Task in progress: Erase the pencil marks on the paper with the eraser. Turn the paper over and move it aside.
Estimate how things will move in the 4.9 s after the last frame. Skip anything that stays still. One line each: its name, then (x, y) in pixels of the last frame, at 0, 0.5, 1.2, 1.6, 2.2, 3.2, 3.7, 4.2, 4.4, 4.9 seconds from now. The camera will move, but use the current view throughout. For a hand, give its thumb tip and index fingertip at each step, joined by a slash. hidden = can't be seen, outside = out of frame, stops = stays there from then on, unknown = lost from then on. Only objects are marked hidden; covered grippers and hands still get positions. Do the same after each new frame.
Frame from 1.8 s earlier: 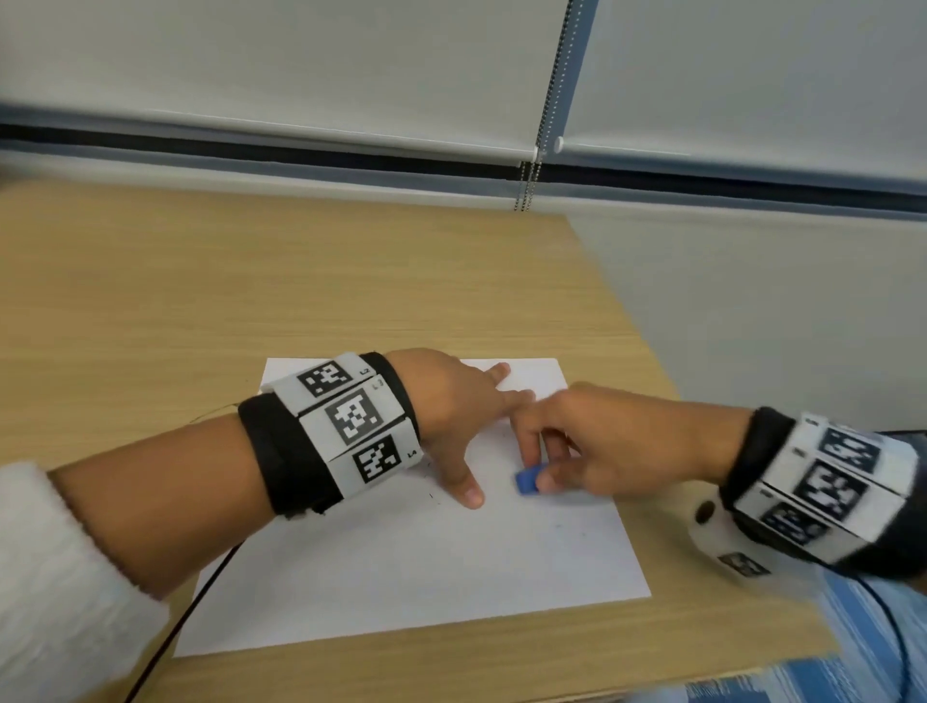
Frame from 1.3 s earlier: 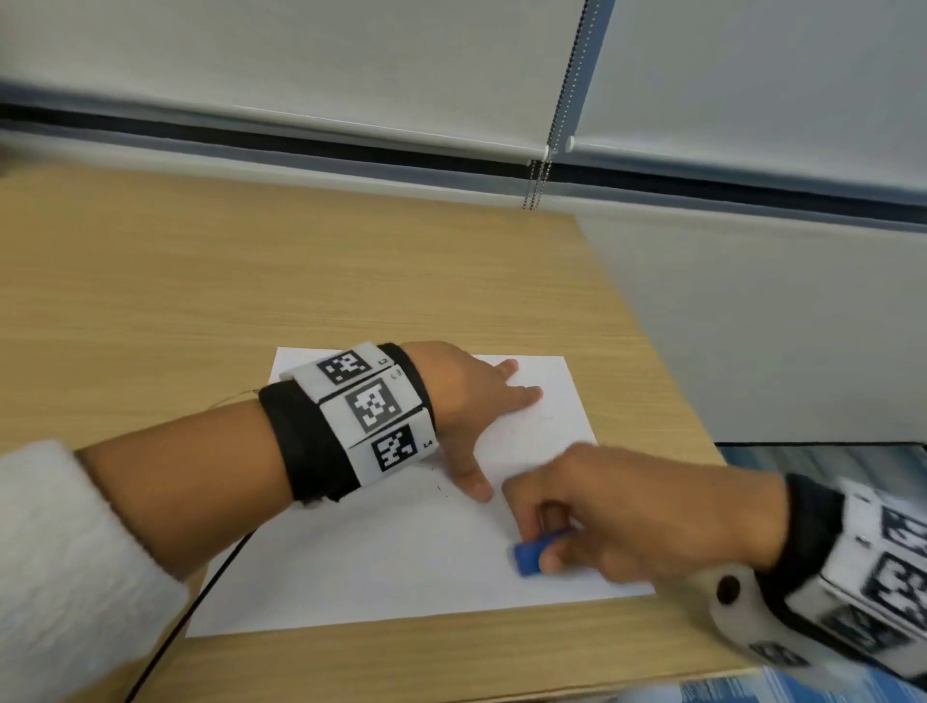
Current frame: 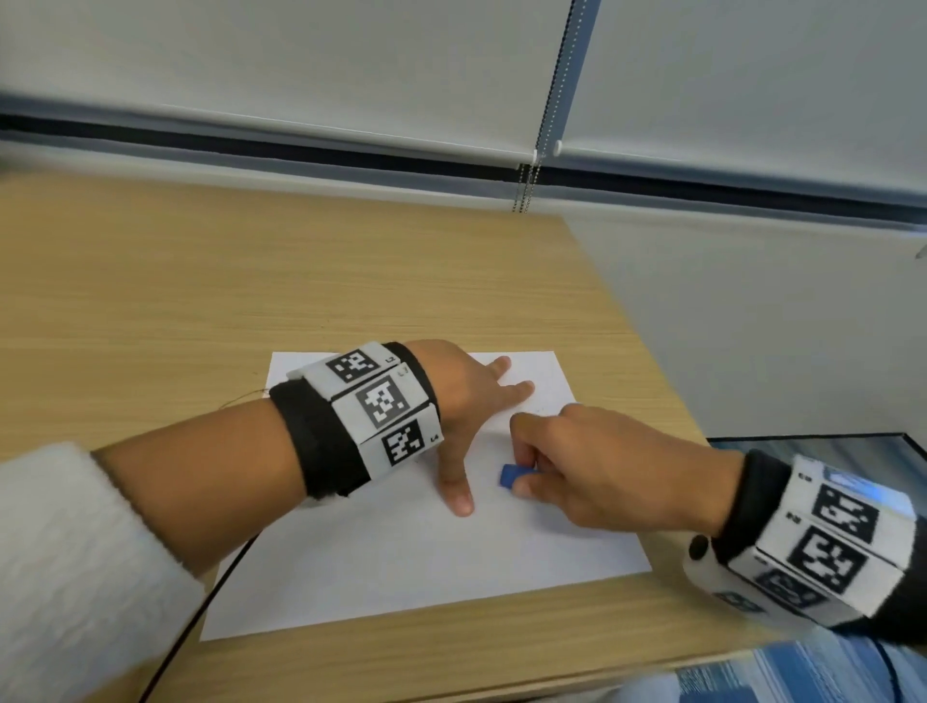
blue eraser: (514, 475) (531, 525) (556, 507) (557, 534) (576, 416) hidden hidden (589, 327) stops
white sheet of paper: (420, 483) (420, 483) (420, 483) (420, 483) (420, 483) (420, 465) (428, 461) (418, 419) (408, 359) (388, 262)
dark eraser shavings: hidden hidden hidden hidden (417, 416) (417, 416) (417, 416) (400, 399) (395, 412) (385, 452)
left hand: (454, 512)/(534, 382) (451, 514)/(533, 385) (442, 511)/(531, 385) (439, 512)/(520, 374) (444, 506)/(497, 371) (284, 367)/(287, 343) (292, 357)/(296, 342) (239, 242)/(269, 315) (243, 297)/(256, 277) (206, 173)/(198, 187)
right hand: (506, 481)/(530, 467) (524, 529)/(542, 511) (558, 512)/(566, 506) (563, 531)/(565, 530) (579, 420)/(590, 418) (545, 382)/(537, 368) (541, 374)/(537, 364) (561, 294)/(562, 283) (580, 257)/(580, 237) (598, 213)/(609, 172)

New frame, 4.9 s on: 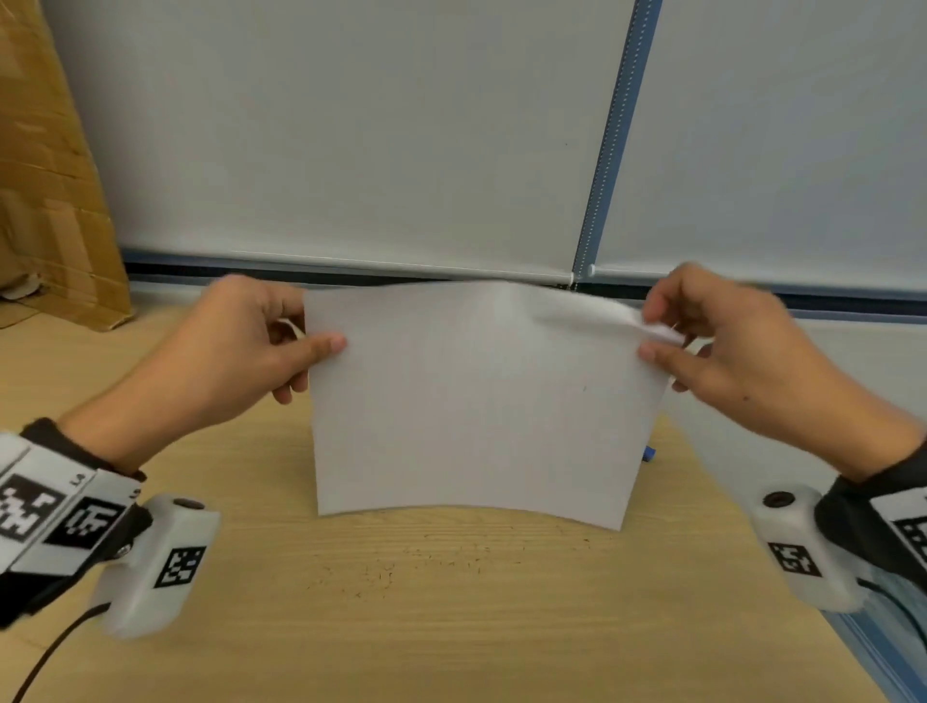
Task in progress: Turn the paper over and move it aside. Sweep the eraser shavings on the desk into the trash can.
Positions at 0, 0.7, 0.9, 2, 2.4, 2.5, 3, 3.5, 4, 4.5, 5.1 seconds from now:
blue eraser: (647, 454) (647, 454) (647, 454) (528, 360) stops
white sheet of paper: (481, 399) (466, 361) (467, 286) (466, 346) (475, 355) stops
dark eraser shavings: (442, 558) (442, 558) (442, 558) (442, 558) (442, 558) (442, 558) (545, 539) (507, 542) (485, 545) hidden hidden
left hand: (347, 334)/(341, 344) (334, 316)/(321, 329) (333, 219)/(327, 230) (395, 302)/(387, 304) (350, 358)/(307, 356) (336, 421)/(300, 399) (514, 587)/(498, 496) (505, 509)/(461, 446) (383, 489)/(323, 431) unknown
right hand: (640, 350)/(647, 324) (636, 323)/(657, 308) (642, 381)/(657, 377) (523, 361)/(534, 356) (534, 352)/(550, 361) (560, 368)/(576, 380) (693, 623)/(703, 641) (754, 612)/(756, 542) (740, 608)/(752, 569) unknown

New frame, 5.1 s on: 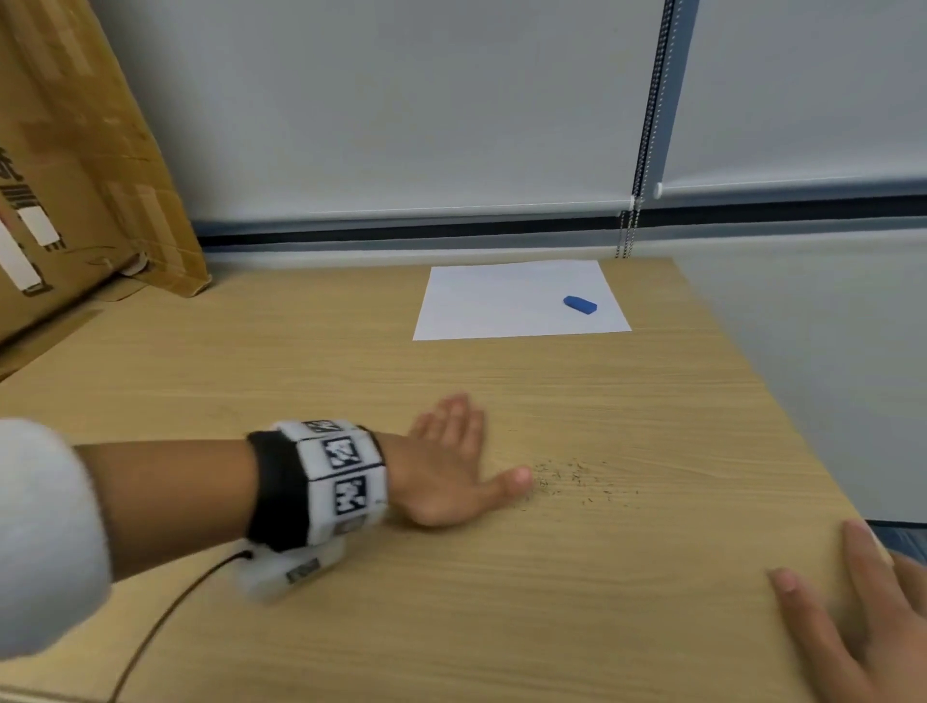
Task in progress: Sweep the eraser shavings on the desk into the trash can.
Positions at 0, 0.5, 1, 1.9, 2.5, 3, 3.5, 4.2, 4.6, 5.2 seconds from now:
dark eraser shavings: hidden (582, 497) (582, 497) (582, 497) (582, 497) (647, 502) (734, 510) (734, 510) (748, 507) hidden

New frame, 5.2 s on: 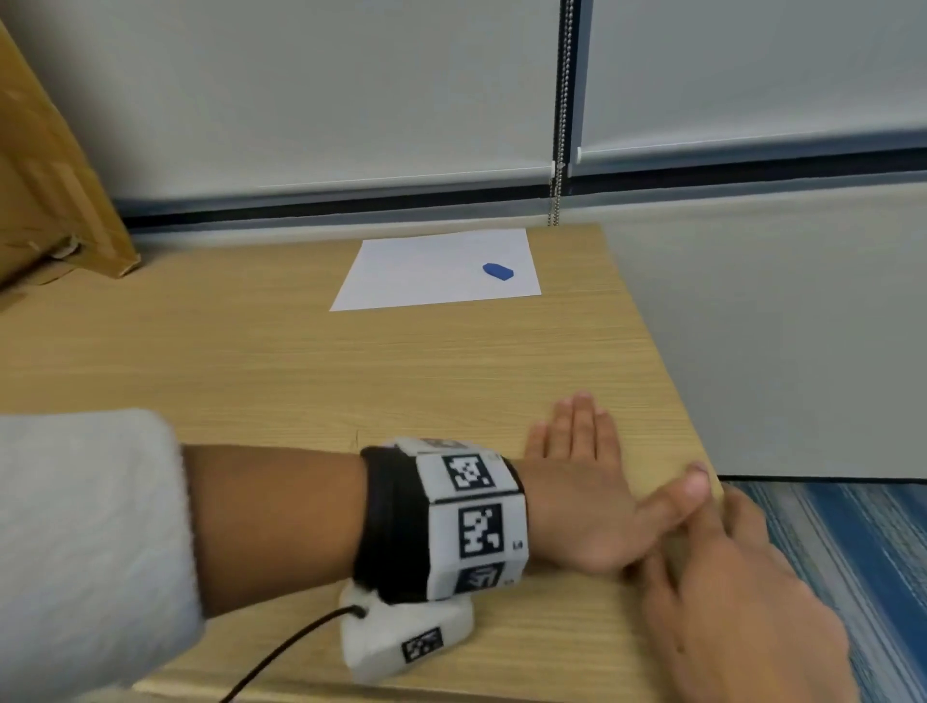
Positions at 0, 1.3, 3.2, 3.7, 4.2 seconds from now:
brown plastic trash can: hidden hidden (677, 669) (698, 639) (818, 524)
left hand: (708, 483)/(602, 411) (569, 576)/(495, 456) unknown
right hand: (633, 515)/(690, 441) (638, 527)/(687, 458) outside (756, 656)/(758, 649) (887, 506)/(907, 494)

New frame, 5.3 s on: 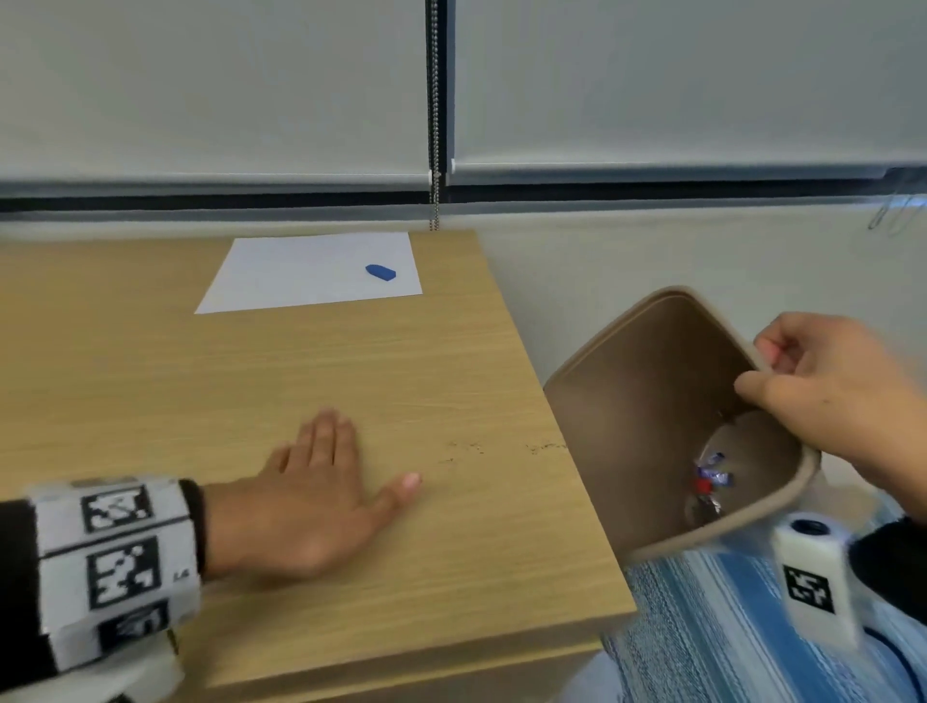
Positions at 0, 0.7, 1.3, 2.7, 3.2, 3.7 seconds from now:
brown plastic trash can: (678, 428) (688, 442) (686, 440) (569, 591) (556, 623) (601, 600)
left hand: (424, 473)/(355, 415) (419, 480)/(344, 411) (542, 504)/(468, 414) unknown
right hand: (740, 390)/(756, 380) (740, 403)/(761, 395) (735, 400)/(726, 362) (623, 595)/(617, 582) (607, 635)/(604, 633) (604, 565)/(611, 545)

